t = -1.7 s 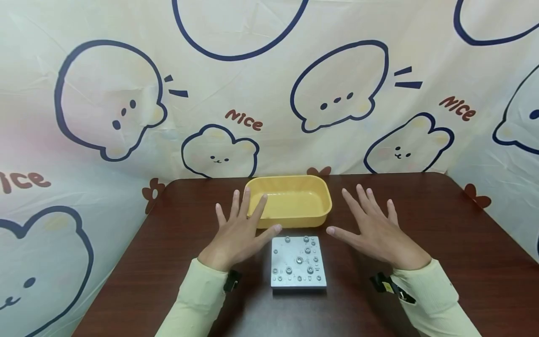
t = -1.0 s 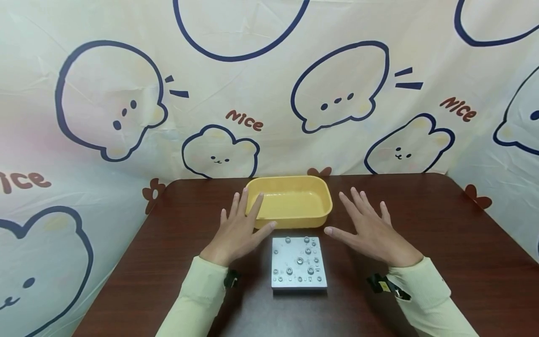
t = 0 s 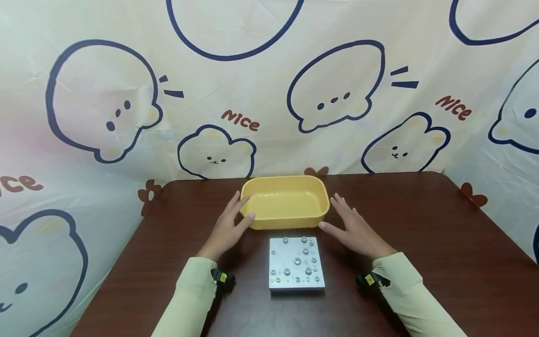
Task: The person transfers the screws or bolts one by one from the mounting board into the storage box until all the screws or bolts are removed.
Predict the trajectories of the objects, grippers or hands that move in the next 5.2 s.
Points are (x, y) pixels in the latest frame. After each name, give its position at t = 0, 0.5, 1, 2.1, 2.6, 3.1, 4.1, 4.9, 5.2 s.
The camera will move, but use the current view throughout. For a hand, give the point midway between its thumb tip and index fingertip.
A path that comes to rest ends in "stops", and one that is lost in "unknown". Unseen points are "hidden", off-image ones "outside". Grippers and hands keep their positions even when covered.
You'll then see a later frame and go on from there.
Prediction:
yellow plastic storage box: (285, 201) (285, 201) (285, 202) (286, 202) (286, 202) (285, 202) (289, 210) stops
left hand: (247, 205) (243, 203) (245, 202) (245, 203) (245, 204) (246, 205) (247, 212) (247, 217) (247, 218)

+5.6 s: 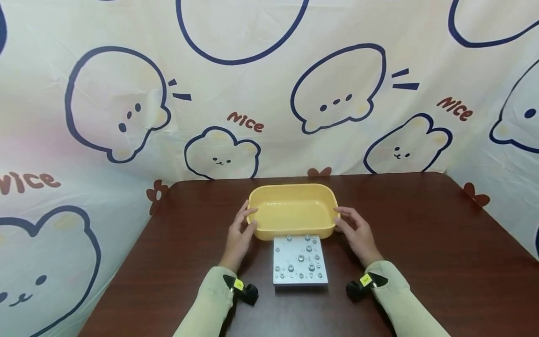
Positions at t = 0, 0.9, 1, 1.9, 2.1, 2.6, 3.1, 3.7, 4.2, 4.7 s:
right hand: (329, 213) (329, 213) (329, 213) (323, 219) (314, 234) (309, 244) (311, 243) (310, 242) (309, 240) (310, 238)

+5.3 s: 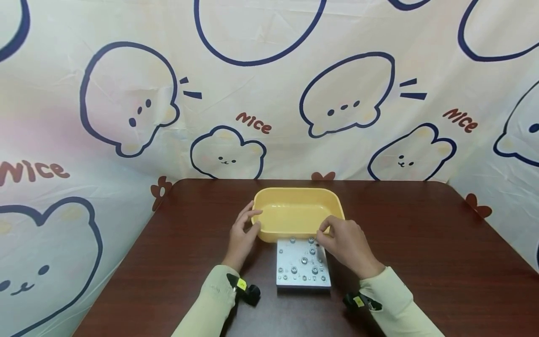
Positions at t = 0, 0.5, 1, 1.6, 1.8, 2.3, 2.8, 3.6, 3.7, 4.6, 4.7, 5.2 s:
small silver screw: (317, 238) (312, 230) (313, 221) (312, 220) (311, 219) stops
right hand: (315, 233) (312, 227) (313, 218) (311, 213) (310, 214) (309, 215) (307, 209) (309, 208) stops

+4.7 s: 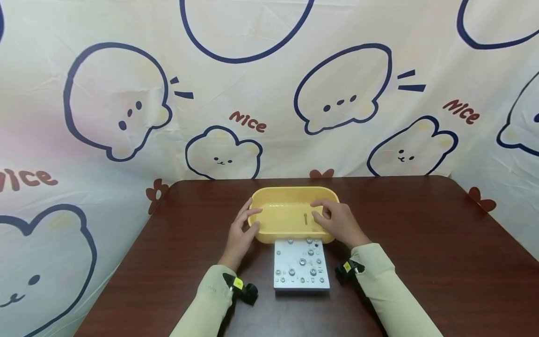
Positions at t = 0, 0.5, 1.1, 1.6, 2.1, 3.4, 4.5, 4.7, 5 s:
right hand: (307, 210) (310, 208) (311, 204) (311, 215) (310, 230) (314, 254) (315, 265) stops

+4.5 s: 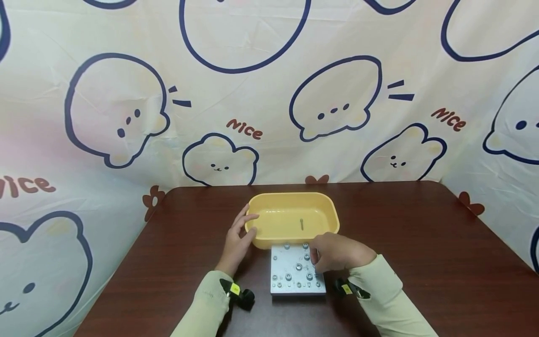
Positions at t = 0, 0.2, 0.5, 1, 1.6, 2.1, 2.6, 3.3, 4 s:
small silver screw: (315, 266) (315, 266) (315, 266) (315, 266) (314, 265) (313, 265) (312, 265) (308, 262) (305, 257)
right hand: (311, 268) (312, 268) (313, 268) (312, 268) (312, 267) (310, 266) (308, 262) (306, 258) (301, 253)

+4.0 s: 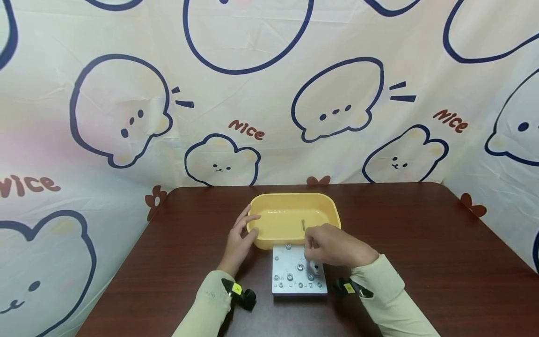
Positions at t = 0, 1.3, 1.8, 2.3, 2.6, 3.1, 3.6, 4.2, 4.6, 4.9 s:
small silver screw: (307, 257) (302, 239) (300, 227) (301, 223) (303, 220) (303, 220) (302, 224) stops
right hand: (303, 253) (299, 234) (302, 224) (303, 220) (304, 217) (303, 218) (301, 221) stops

